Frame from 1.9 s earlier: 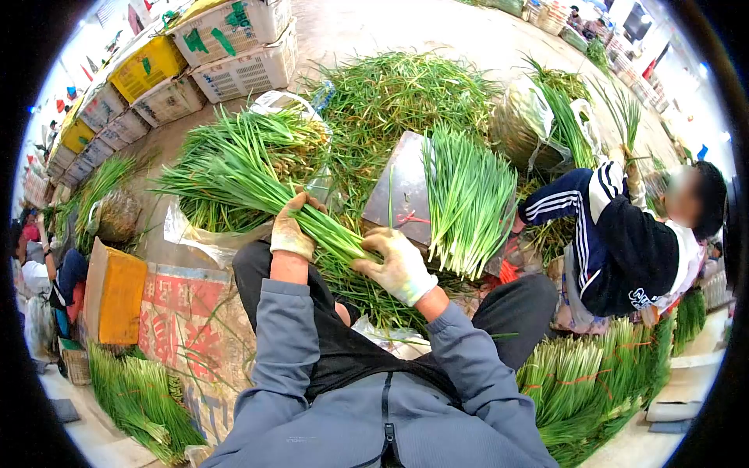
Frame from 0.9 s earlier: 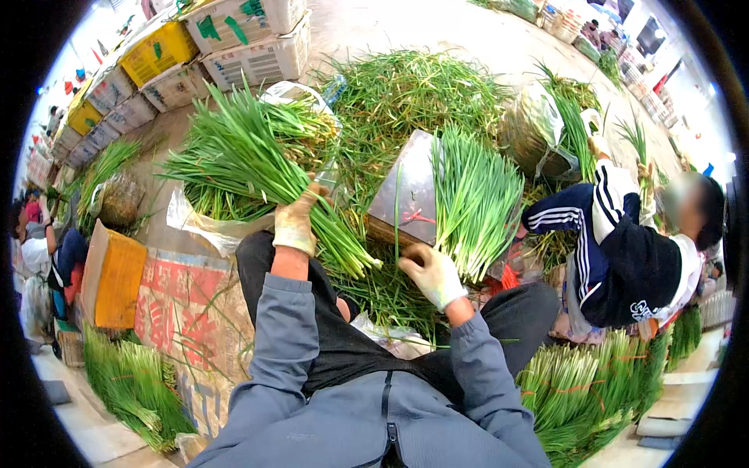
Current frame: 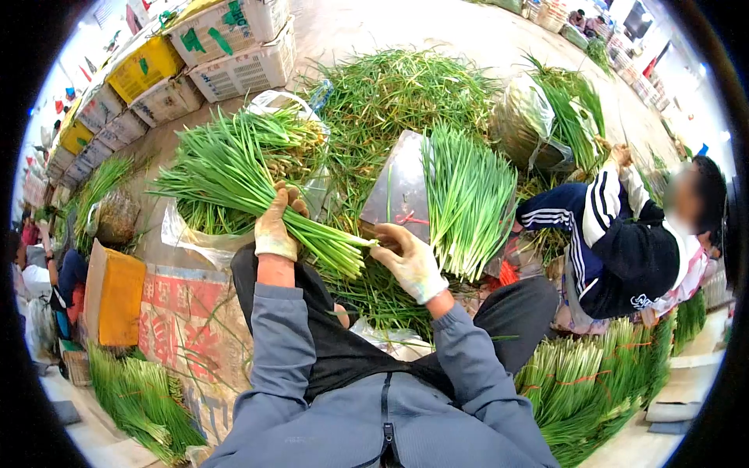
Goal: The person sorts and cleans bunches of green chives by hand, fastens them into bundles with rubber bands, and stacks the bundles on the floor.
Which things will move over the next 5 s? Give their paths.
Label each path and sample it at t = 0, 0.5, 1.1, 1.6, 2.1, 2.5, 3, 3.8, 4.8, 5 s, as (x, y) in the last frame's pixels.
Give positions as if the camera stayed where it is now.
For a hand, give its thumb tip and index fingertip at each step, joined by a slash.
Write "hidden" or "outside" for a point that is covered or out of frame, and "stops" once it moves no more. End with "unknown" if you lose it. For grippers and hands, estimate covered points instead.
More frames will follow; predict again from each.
handful of green chives: (258, 195) (248, 212) (249, 217) (243, 217) (284, 196) (496, 155) hidden hidden hidden hidden
large bundle of cleaned chives: (468, 201) (468, 201) (468, 201) (468, 201) (468, 201) (468, 201) (466, 201) (455, 190) (459, 198) (460, 200)
left hand: (281, 189)/(281, 184) (260, 195)/(261, 193) (264, 198)/(262, 196) (249, 197)/(251, 197) (304, 200)/(306, 182) (486, 191)/(474, 173) (450, 238)/(438, 226) (485, 229)/(438, 206) (464, 220)/(434, 206) (463, 221)/(434, 208)
right hand: (377, 248)/(381, 231) (391, 279)/(395, 257) (367, 256)/(368, 249) (387, 288)/(387, 283) (379, 279)/(408, 219) (481, 242)/(508, 220) (475, 237)/(499, 233) (460, 246)/(483, 230) (472, 235)/(477, 237) (483, 236)/(486, 237)

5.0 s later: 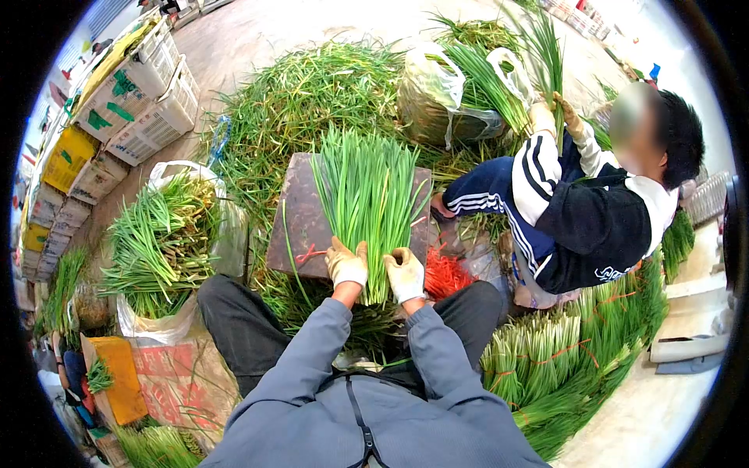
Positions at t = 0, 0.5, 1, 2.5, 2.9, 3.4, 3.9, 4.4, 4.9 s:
left hand: (363, 245)/(331, 238) (364, 244)/(331, 237) (363, 245)/(330, 238) (378, 260)/(328, 237) (378, 258)/(329, 236) (381, 258)/(329, 236) (383, 253)/(332, 235) (383, 258)/(334, 236) (376, 277)/(334, 240)
right hand: (386, 257)/(393, 255) (385, 234)/(388, 230) (385, 196)/(388, 195) (384, 271)/(392, 262) (369, 347)/(370, 342) (395, 269)/(406, 262) (408, 257)/(410, 243) (419, 263)/(424, 259) (421, 251)/(422, 244)

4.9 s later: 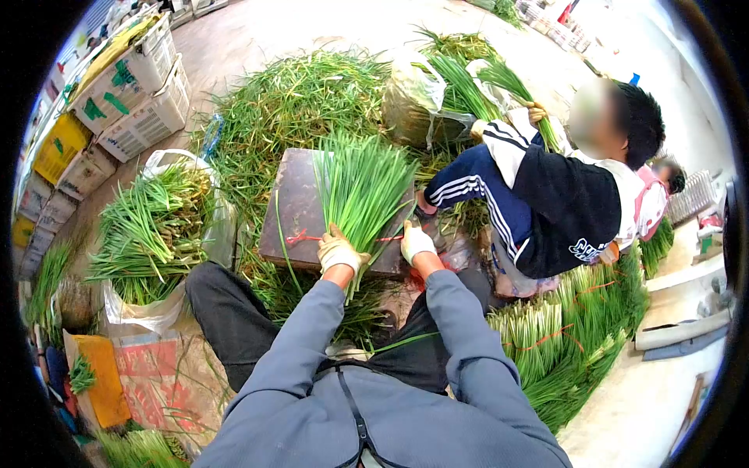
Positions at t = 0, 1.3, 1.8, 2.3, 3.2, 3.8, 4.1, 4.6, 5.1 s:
large bundle of cleaned chives: (360, 205) (361, 206) (357, 209) (357, 209) (359, 205) (361, 202) (361, 195) (351, 204) (354, 187)
red bundling tie: (304, 238) (307, 232) (305, 233) (313, 234) (335, 232) (338, 232) (346, 225) (330, 229) (333, 223)
left hand: (366, 258)/(326, 224) (367, 255)/(332, 225) (309, 250)/(303, 247) (305, 225)/(306, 226) (335, 229)/(332, 229) (338, 228)/(337, 228) (348, 223)/(346, 226) (320, 210)/(304, 193) (342, 244)/(333, 227)
right hand: (407, 235)/(408, 230) (365, 252)/(365, 241) (358, 247)/(359, 243) (358, 244)/(359, 241) (345, 237)/(349, 235) (342, 236)/(344, 234) (342, 230)/(342, 219) (339, 227)/(337, 230) (356, 215)/(354, 216)

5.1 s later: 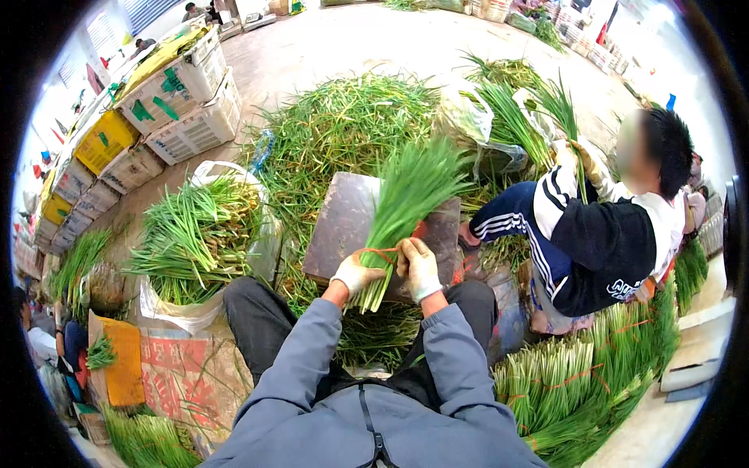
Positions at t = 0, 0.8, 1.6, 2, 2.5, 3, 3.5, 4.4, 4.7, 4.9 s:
large bundle of cleaned chives: (401, 216) (384, 158) (404, 245) (403, 196) (393, 229) (396, 225) (401, 225) (401, 221) (394, 224) (455, 211)
red bundling tie: (378, 250) (332, 269) (362, 235) (376, 220) (372, 250) (367, 253) (363, 252) (360, 244) (363, 258) (429, 301)
left hand: (385, 272)/(378, 255) (373, 266)/(379, 226) (371, 270)/(369, 242) (378, 256)/(378, 234) (363, 259)/(337, 240) (365, 285)/(349, 246) (355, 287)/(347, 250) (365, 269)/(350, 252) (365, 273)/(361, 254) (418, 305)/(422, 269)
right hand: (401, 245)/(400, 246) (369, 249)/(386, 205) (366, 266)/(368, 243) (389, 245)/(398, 237) (378, 277)/(378, 271) (375, 269)/(377, 266) (374, 255)/(380, 248) (362, 248)/(359, 261) (372, 296)/(386, 282) (419, 360)/(453, 316)

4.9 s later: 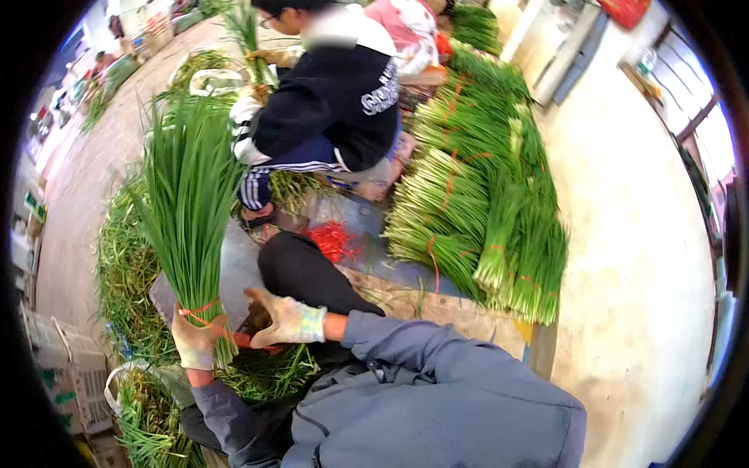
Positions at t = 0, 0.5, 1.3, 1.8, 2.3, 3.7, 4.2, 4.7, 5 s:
large bundle of cleaned chives: (193, 228) (555, 270) (599, 185) (567, 260) hidden hidden hidden hidden hidden
red bundling tie: (200, 312) (512, 282) (546, 280) (566, 278) hidden hidden hidden hidden hidden
left hand: (221, 314)/(198, 294) (337, 280)/(319, 225) (194, 272)/(170, 235) (184, 316)/(160, 291) (175, 419)/(150, 412) (191, 451)/(194, 451) (191, 444)/(195, 446) outside/(152, 465) (168, 463)/(169, 459)
right hand: (255, 346)/(252, 289) (537, 272)/(539, 268) (583, 194)/(607, 202) (431, 239)/(434, 227) outside (151, 442)/(138, 431) (169, 444)/(141, 431) (157, 460)/(143, 451) (161, 466)/(147, 461)

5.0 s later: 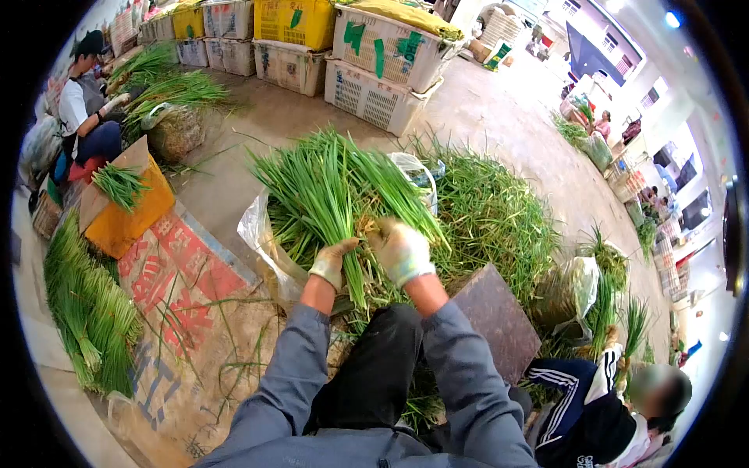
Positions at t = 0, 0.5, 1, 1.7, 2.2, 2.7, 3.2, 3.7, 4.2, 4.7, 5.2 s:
bunch of untrimmed chives: (330, 216) (301, 245) (242, 327) (298, 354) (286, 359) (233, 375) (233, 319) (368, 276) (381, 248) (380, 245) (378, 242)
withered chive scraps: hidden hidden hidden hidden hidden (375, 349) (483, 308) (424, 332) (488, 430) (609, 428) (627, 170)
left hand: (354, 241)/(355, 242) (308, 278)/(317, 271) (253, 384)/(262, 349) (279, 376)/(286, 352) (316, 392)/(320, 345) (240, 398)/(228, 355) (200, 303)/(220, 277) (376, 246)/(388, 251) (388, 223)/(402, 220) (383, 219)/(390, 225) (380, 220)/(388, 225)
right hand: (369, 245)/(373, 217) (373, 248)/(369, 221) (375, 261)/(391, 242) (293, 389)/(302, 369) (327, 405)/(330, 341) (409, 319)/(401, 320) (501, 304)/(493, 310) (438, 338)/(431, 330) (514, 452)/(499, 449) unknown

